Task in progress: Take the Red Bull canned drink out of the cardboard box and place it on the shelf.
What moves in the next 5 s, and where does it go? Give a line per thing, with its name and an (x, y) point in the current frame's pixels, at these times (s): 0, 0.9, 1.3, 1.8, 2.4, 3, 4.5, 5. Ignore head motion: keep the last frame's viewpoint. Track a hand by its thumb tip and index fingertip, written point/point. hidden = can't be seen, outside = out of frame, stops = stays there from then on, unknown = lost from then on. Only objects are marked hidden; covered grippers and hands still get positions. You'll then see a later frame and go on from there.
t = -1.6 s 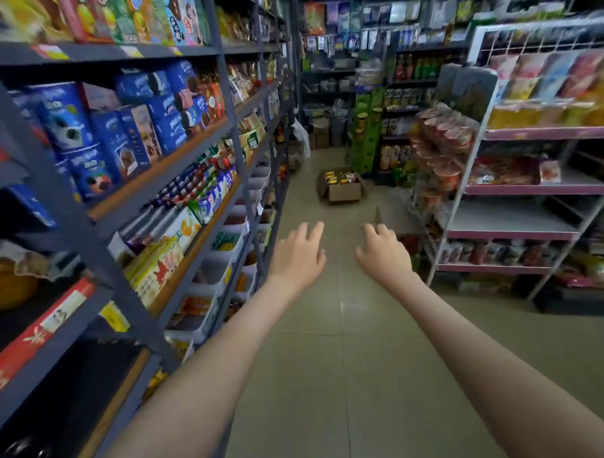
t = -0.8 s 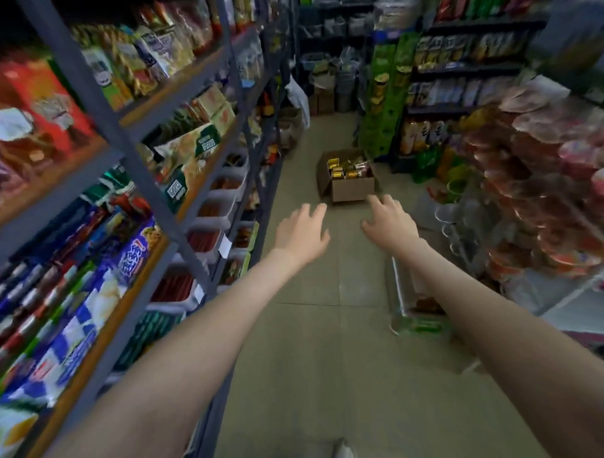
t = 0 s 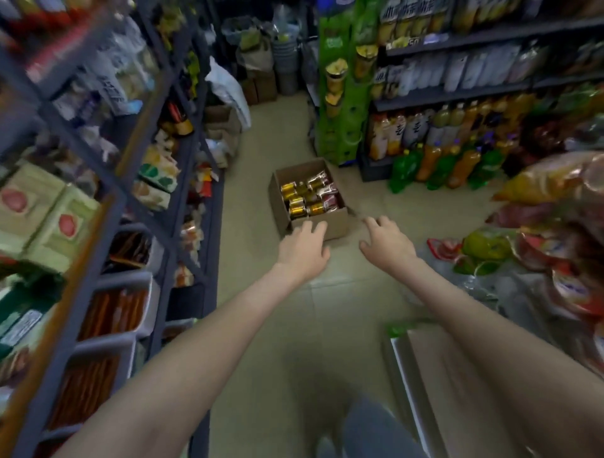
gold Red Bull can: hidden hidden hidden (315, 122) (315, 122) (316, 158) (339, 21) outside
gold Red Bull can: hidden hidden hidden hidden (304, 188) (304, 188) (327, 97) (370, 16)
left hand: (327, 244)/(322, 221) (333, 107)/(326, 100) (322, 86)/(312, 82) (321, 127)/(307, 131) (328, 182)/(313, 185) (322, 193)/(316, 198) (323, 101)/(322, 110) (365, 6)/(355, 27)
right hand: (363, 239)/(366, 218) (356, 103)/(348, 86) (340, 86)/(327, 74) (328, 120)/(312, 119) (324, 176)/(309, 175) (319, 194)/(308, 190) (334, 85)/(326, 108) (373, 8)/(361, 16)

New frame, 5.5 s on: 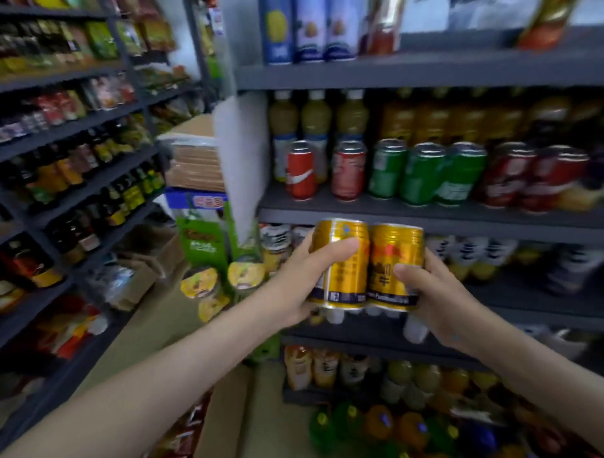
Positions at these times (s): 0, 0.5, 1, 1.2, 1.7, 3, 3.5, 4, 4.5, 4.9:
gold Red Bull can: (341, 263) outside outside outside outside outside outside outside outside outside
gold Red Bull can: (394, 266) outside outside outside outside outside outside stops
left hand: (359, 249)/(353, 236) outside outside outside outside outside outside outside outside outside
right hand: (382, 269)/(381, 243) outside outside outside outside outside outside outside outside outside

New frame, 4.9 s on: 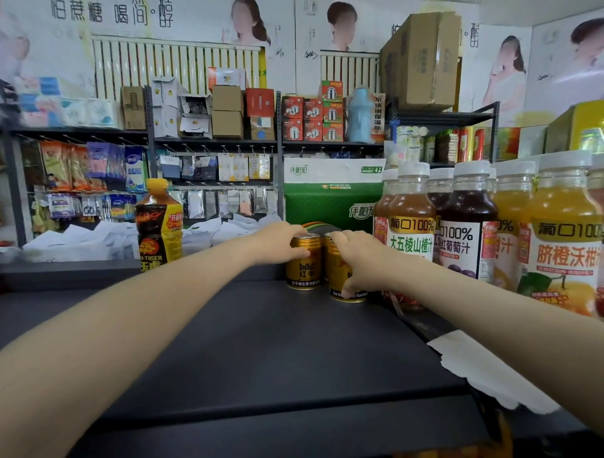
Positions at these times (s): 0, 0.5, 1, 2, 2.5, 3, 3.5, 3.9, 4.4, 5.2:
left hand: (311, 250)/(311, 232) (298, 273)/(321, 232) (293, 277)/(287, 253) unknown
right hand: (339, 295)/(331, 242) (335, 288)/(325, 222) (361, 303)/(351, 246) unknown

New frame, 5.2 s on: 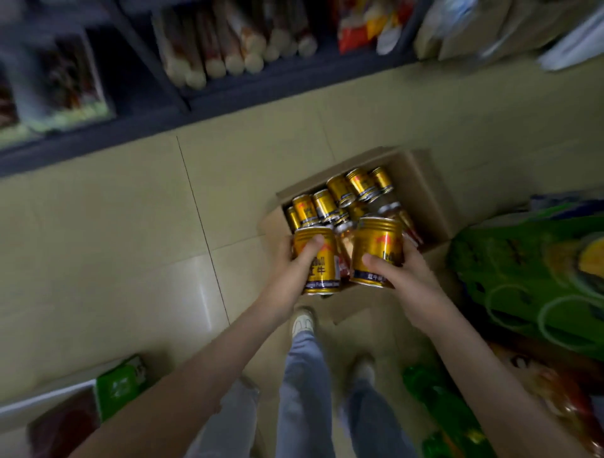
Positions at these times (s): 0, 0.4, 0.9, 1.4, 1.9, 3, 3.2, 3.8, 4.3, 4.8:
gold Red Bull can: (317, 260) outside hidden hidden hidden hidden hidden hidden hidden hidden
gold Red Bull can: (377, 251) outside hidden hidden hidden hidden hidden hidden hidden hidden

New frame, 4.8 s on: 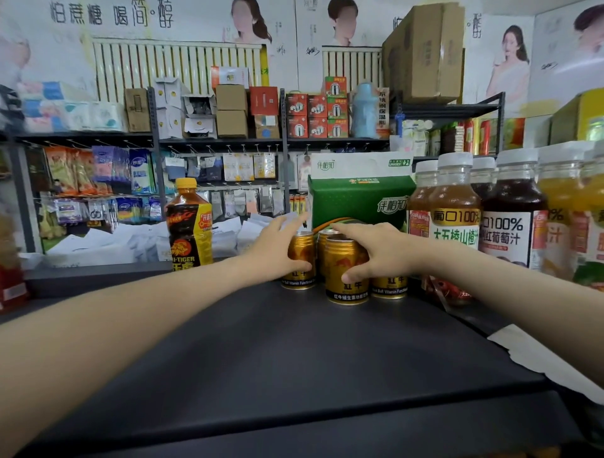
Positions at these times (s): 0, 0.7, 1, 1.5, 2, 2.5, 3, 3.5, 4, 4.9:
gold Red Bull can: (346, 270) (344, 270) (344, 267) (348, 256) stops
left hand: (314, 263)/(308, 209) (301, 285)/(308, 225) (294, 284)/(303, 223) (301, 330)/(283, 255) unknown
right hand: (337, 274)/(325, 221) (344, 286)/(316, 237) (342, 279)/(319, 231) (309, 299)/(287, 247) unknown

